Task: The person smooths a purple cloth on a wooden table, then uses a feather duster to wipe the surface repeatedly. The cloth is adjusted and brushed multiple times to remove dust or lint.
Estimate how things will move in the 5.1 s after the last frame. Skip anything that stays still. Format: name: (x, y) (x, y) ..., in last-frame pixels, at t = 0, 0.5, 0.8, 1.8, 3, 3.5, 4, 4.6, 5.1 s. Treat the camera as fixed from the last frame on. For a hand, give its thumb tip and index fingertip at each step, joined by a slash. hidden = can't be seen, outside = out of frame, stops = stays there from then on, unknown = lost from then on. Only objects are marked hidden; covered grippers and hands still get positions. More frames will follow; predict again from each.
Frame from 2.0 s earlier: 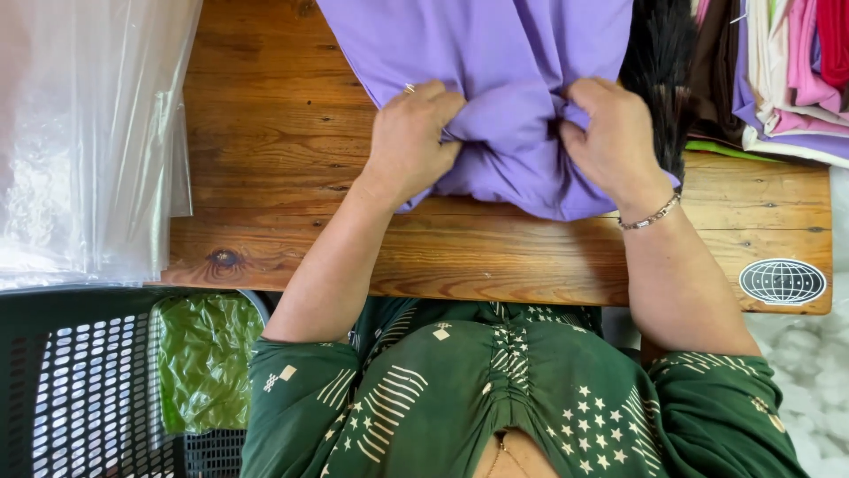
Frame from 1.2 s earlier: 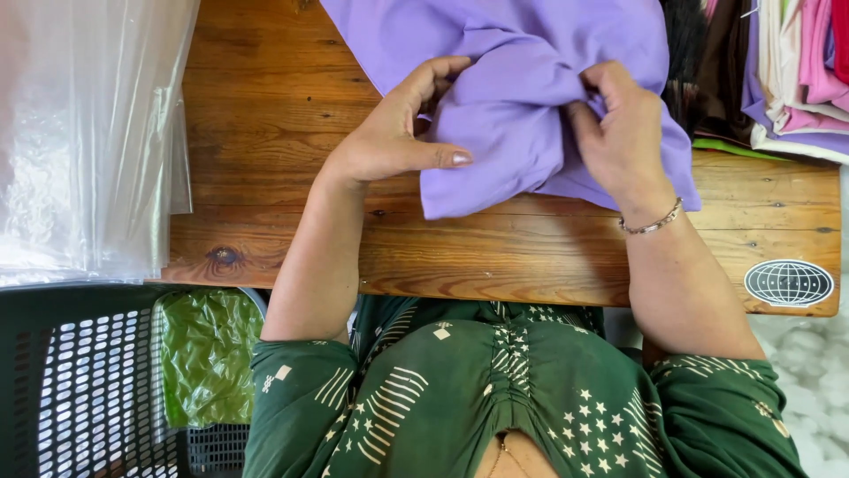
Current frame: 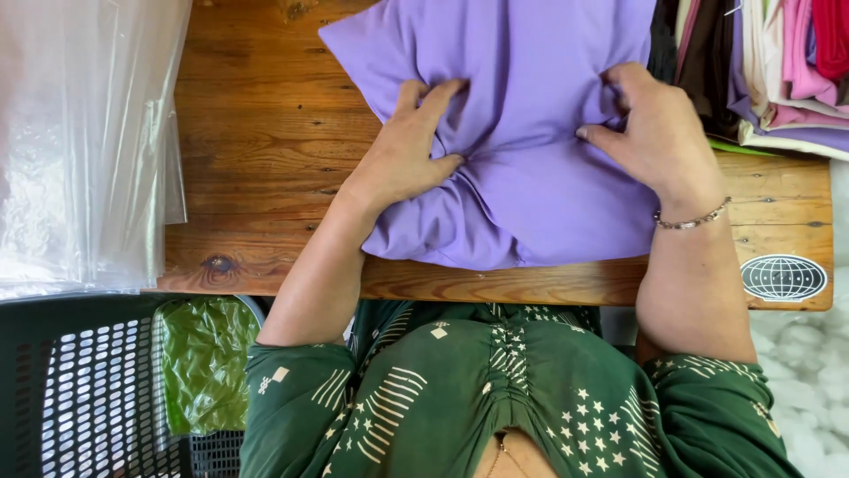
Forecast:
purple cushion: (511, 119) (470, 148) (473, 137) (499, 164) (475, 157) (496, 170) (493, 165) (490, 158) (500, 160)
black and red feather duster: (663, 60) (663, 60) (646, 123) (605, 99) (530, 114) (496, 104) (587, 108) (520, 178) (464, 146)
left hand: (458, 163)/(455, 81) (406, 174)/(375, 96) (510, 143)/(488, 58) (544, 243)/(550, 168) (446, 170)/(422, 180) (459, 146)/(444, 118) (468, 156)/(438, 94) (460, 165)/(417, 112) (477, 168)/(443, 107)
right hand: (582, 138)/(606, 82) (629, 142)/(685, 156) (651, 172)/(670, 147) (645, 129)/(639, 102) (605, 113)/(594, 84) (537, 122)/(533, 84) (613, 144)/(612, 119) (590, 188)/(570, 158) (537, 148)/(512, 123)

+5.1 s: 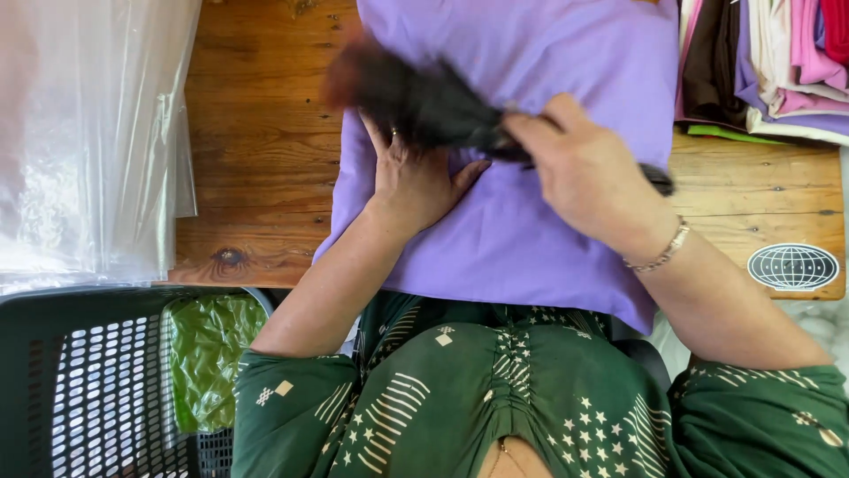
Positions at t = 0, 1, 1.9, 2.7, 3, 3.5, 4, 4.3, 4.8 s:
purple cushion: (507, 153) (509, 153) (504, 152) (509, 151) (502, 150) (482, 151) (513, 156) (520, 145) (497, 161)
black and red feather duster: (478, 126) (560, 135) (624, 63) (561, 188) (651, 121) (575, 111) (567, 110) (563, 110) (543, 145)
left hand: (484, 161)/(449, 101) (484, 157)/(452, 92) (485, 160)/(452, 91) (483, 158)/(451, 93) (474, 141)/(430, 76) (400, 123)/(376, 149) (492, 207)/(467, 217) (495, 161)/(457, 94) (474, 204)/(435, 179)
right hand: (544, 138)/(519, 115) (612, 177)/(597, 145) (650, 107)/(636, 64) (614, 207)/(594, 178) (650, 161)/(674, 144) (646, 137)/(627, 105) unknown

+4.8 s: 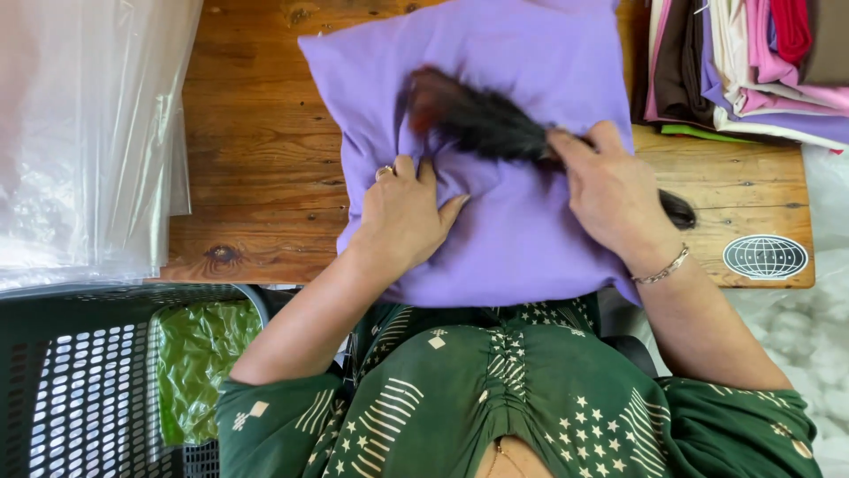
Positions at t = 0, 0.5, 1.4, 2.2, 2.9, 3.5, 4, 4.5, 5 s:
purple cushion: (484, 157) (480, 165) (503, 173) (502, 169) (503, 168) (503, 174) (502, 155) (503, 159) (470, 162)
black and red feather duster: (528, 141) (554, 110) (543, 116) (538, 87) (525, 153) (590, 180) (588, 38) (632, 113) (618, 132)
left hand: (463, 198)/(425, 175) (453, 119)/(408, 62) (480, 135)/(439, 65) (499, 151)/(395, 55) (486, 151)/(437, 86) (441, 110)/(425, 111) (412, 162)/(395, 177) (496, 190)/(476, 128) (406, 183)/(408, 178)
right hand: (577, 158)/(557, 135) (600, 139)/(571, 99) (588, 153)/(565, 112) (578, 115)/(547, 74) (573, 171)/(553, 133) (599, 235)/(617, 187) (611, 80)/(620, 38) (659, 141)/(646, 117) (655, 166)/(643, 139)

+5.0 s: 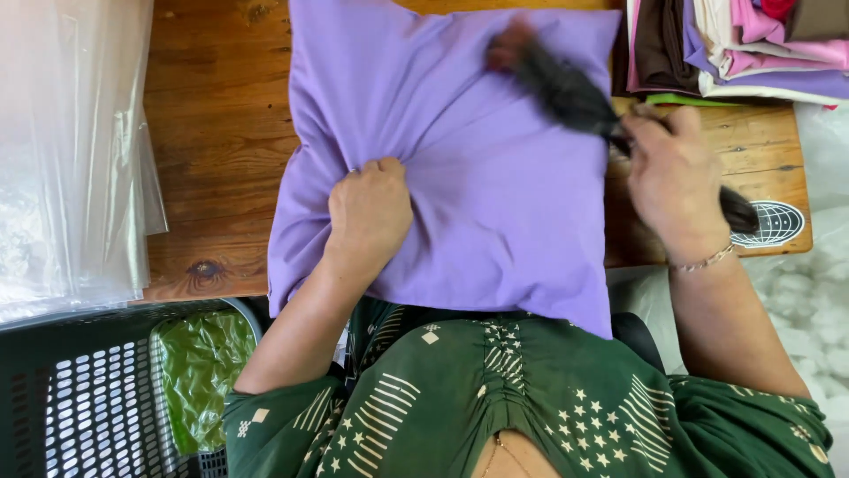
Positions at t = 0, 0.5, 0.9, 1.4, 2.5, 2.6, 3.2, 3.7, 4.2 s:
purple cushion: (448, 159) (388, 134) (408, 126) (421, 133) (423, 130) (421, 133) (432, 166) stops
black and red feather duster: (597, 117) (546, 138) (497, 177) (509, 156) (503, 150) (512, 153) (521, 221) (552, 153) (494, 139)
left hand: (385, 187)/(387, 181) (469, 197)/(418, 122) (492, 225)/(450, 180) (504, 232)/(486, 161) (505, 232)/(472, 176) (504, 230)/(483, 165) (503, 272)/(494, 231) (497, 190)/(486, 131) (497, 185)/(480, 114)
right hand: (637, 149)/(623, 123) (592, 161)/(575, 137) (543, 187)/(520, 169) (552, 173)/(531, 147) (541, 177)/(524, 147) (552, 170)/(532, 144) (551, 244)/(539, 192) (596, 171)/(573, 145) (542, 140)/(511, 122)

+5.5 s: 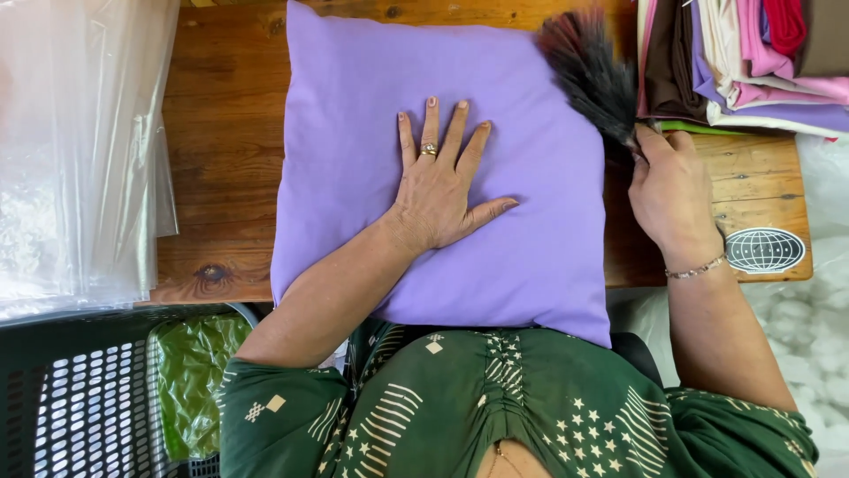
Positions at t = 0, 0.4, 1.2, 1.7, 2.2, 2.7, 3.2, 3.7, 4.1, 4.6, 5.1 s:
purple cushion: (443, 175) (441, 172) (428, 159) (426, 156) (422, 158) (420, 157) (422, 158) (421, 160) (419, 161) (420, 158) (444, 167)
black and red feather duster: (617, 117) (595, 133) (559, 121) (538, 62) (582, 96) (580, 101) (547, 129) (526, 178) (514, 198) (573, 157) (582, 180)
left hand: (516, 201)/(485, 121) (489, 169)/(450, 137) (397, 114)/(393, 97) (428, 125)/(398, 87) (471, 163)/(443, 106) (471, 166)/(443, 107) (471, 166)/(443, 107) (457, 167)/(411, 91) (431, 168)/(389, 88) (436, 153)/(420, 102) (458, 189)/(436, 162)
right hand: (644, 162)/(634, 125) (615, 177)/(611, 150) (610, 160)/(606, 115) (547, 85)/(566, 47) (600, 129)/(594, 97) (605, 138)/(597, 107) (583, 162)/(568, 126) (563, 203)/(539, 166) (558, 225)/(536, 184) (561, 212)/(590, 171) (593, 236)/(596, 219)

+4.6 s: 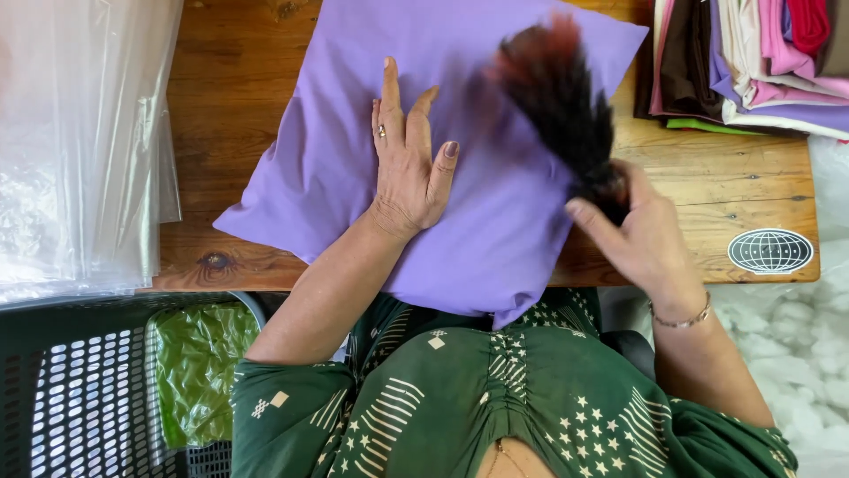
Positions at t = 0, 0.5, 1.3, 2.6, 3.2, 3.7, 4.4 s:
purple cushion: (432, 149) (456, 158) (488, 169) (489, 166) (493, 165) (442, 144) (439, 142)
black and red feather duster: (586, 153) (595, 176) (528, 145) (542, 144) (637, 120) (555, 184) (629, 146)
left hand: (450, 144)/(434, 92) (471, 181)/(448, 154) (530, 206)/(514, 147) (506, 207)/(472, 107) (548, 242)/(555, 159) (512, 188)/(478, 133) (503, 173)/(476, 107)
right hand: (572, 208)/(602, 167) (604, 233)/(607, 216) (570, 178)/(540, 145) (580, 175)/(557, 139) (657, 166)/(656, 119) (604, 212)/(581, 177) (655, 175)/(640, 138)

